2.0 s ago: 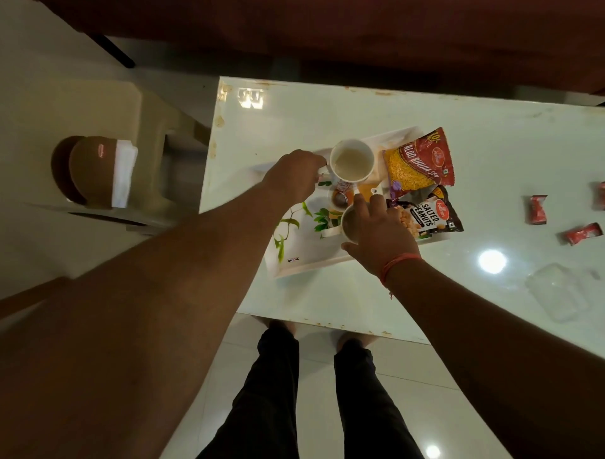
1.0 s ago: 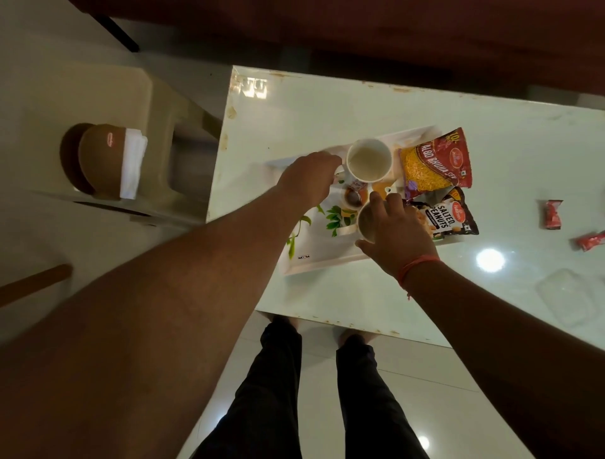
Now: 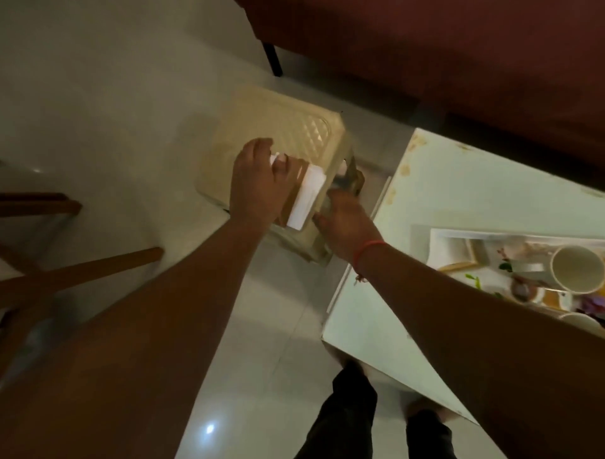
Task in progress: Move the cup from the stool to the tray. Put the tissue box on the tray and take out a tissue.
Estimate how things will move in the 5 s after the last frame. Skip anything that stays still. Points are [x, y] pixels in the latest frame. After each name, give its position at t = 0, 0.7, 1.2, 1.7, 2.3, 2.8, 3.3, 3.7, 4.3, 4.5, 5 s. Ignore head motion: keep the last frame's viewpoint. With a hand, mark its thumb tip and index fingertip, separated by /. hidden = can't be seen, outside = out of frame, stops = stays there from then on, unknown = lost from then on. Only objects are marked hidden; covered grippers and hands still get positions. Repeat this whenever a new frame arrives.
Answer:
brown tissue holder: [288, 189] [305, 183] [469, 257] [478, 300] [467, 294] [471, 280] stops
stack of white tissues: [306, 196] [306, 196] [306, 196] [306, 196] [306, 196] [306, 196] [290, 188] [306, 197] [418, 281] [459, 283] [500, 302]
left hand: [279, 152]/[271, 141] [279, 163]/[300, 171] [459, 243]/[474, 250] [480, 285]/[496, 294] [473, 282]/[470, 286] [363, 233]/[362, 239] [269, 197]/[247, 194] [283, 206]/[279, 209] [410, 293]/[395, 272] [471, 310]/[460, 284] [485, 326]/[479, 302]
right hand: [312, 213]/[324, 195] [300, 197]/[302, 179] [481, 273]/[479, 259] [489, 324]/[489, 300] [487, 326]/[484, 296] [417, 269]/[425, 242] [294, 198]/[310, 203] [317, 212]/[322, 206] [452, 298]/[446, 279] [490, 312]/[485, 282] [570, 336]/[554, 310]

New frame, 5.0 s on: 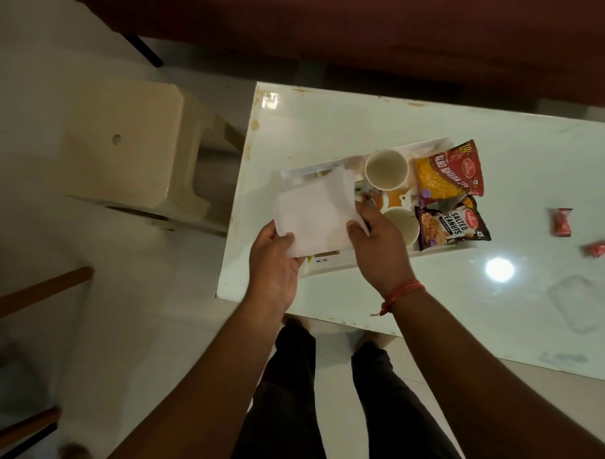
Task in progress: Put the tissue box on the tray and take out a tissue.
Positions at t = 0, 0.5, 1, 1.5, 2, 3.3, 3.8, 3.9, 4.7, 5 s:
stack of white tissues: [319, 213] [329, 223] [316, 235] [315, 224] [320, 217] [311, 221] [312, 215] [314, 214] [318, 224] [320, 224]
left hand: [296, 234]/[293, 216] [309, 220]/[309, 209] [276, 212]/[291, 214] [295, 223]/[292, 203] [292, 215]/[291, 195] [291, 190]/[307, 192] [310, 186]/[319, 181] [316, 181]/[322, 179] [316, 185]/[318, 182] [312, 181]/[314, 181]
right hand: [353, 221]/[342, 204] [363, 216]/[353, 202] [334, 230]/[333, 211] [337, 225]/[333, 207] [343, 207]/[337, 195] [341, 240]/[330, 235] [319, 247]/[314, 237] [316, 247]/[313, 237] [320, 250]/[323, 242] [321, 253]/[327, 244]

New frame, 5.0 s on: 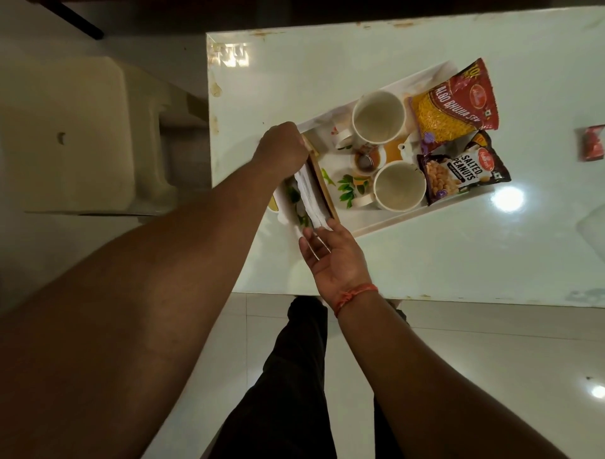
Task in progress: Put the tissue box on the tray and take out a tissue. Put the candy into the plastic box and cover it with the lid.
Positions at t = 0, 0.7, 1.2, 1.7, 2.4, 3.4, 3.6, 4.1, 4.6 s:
stack of white tissues: [311, 196] [349, 152] stops
white serving tray: [372, 159] [372, 159] [372, 159] [373, 163] [404, 152] [413, 147] stops
red wrapped candy: [594, 143] [594, 143] [594, 143] [594, 143] [594, 143] [594, 143] [594, 143] [594, 143] outside
left hand: [293, 147]/[297, 146] [256, 168]/[253, 172] [260, 188]/[260, 192] [258, 173]/[273, 183] [289, 118]/[299, 140] [287, 103]/[283, 111] [386, 64]/[375, 58] outside [604, 153]/outside
right hand: [317, 230]/[323, 218] [404, 241]/[392, 235] [534, 123]/[522, 132] [535, 76]/[481, 127] [575, 109]/[508, 141] [582, 120]/[562, 145] [599, 144]/[602, 147] outside outside

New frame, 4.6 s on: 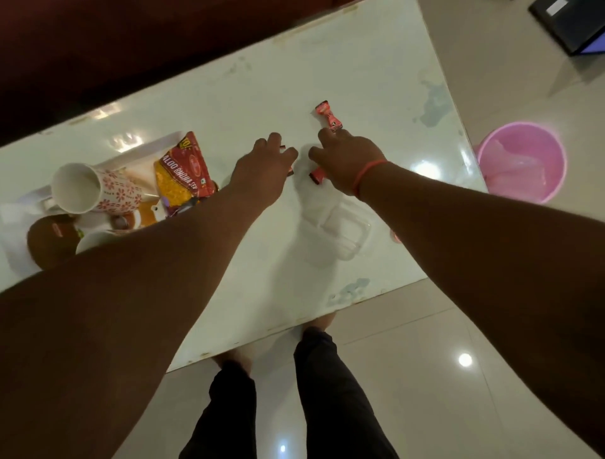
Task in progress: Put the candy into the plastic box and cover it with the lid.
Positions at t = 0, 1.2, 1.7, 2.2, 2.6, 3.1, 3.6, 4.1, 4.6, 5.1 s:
red wrapped candy: [286, 163] [334, 227] [334, 227] [334, 227] [334, 227] hidden hidden hidden hidden hidden
red wrapped candy: [319, 175] [359, 240] [359, 240] [359, 240] [359, 240] hidden hidden hidden hidden hidden
red wrapped candy: [328, 115] [324, 114] [361, 159] [360, 235] [360, 235] hidden hidden hidden hidden hidden
clear plastic box: [338, 228] [338, 228] [338, 228] [338, 228] [338, 228] [338, 228] [342, 229] [343, 230] [340, 228] [273, 168]
pink plastic lid: [395, 237] [395, 237] [395, 237] [395, 237] [411, 208] [352, 233] [349, 223] [346, 227] [341, 223] [268, 164]
left hand: [274, 171]/[288, 153] [292, 172]/[295, 165] [277, 187]/[286, 181] [296, 198]/[305, 192] [306, 194]/[315, 186] [337, 200]/[340, 196] [319, 186]/[320, 180] [325, 212]/[324, 204] [321, 206]/[312, 215] [260, 188]/[273, 177]
right hand: [335, 165]/[320, 150] [320, 127]/[321, 100] [358, 157]/[352, 155] [424, 211]/[457, 195] [407, 219]/[422, 208] [348, 260]/[363, 218] [348, 255]/[361, 210] [345, 260]/[356, 213] [336, 259]/[352, 211] [281, 182]/[287, 158]

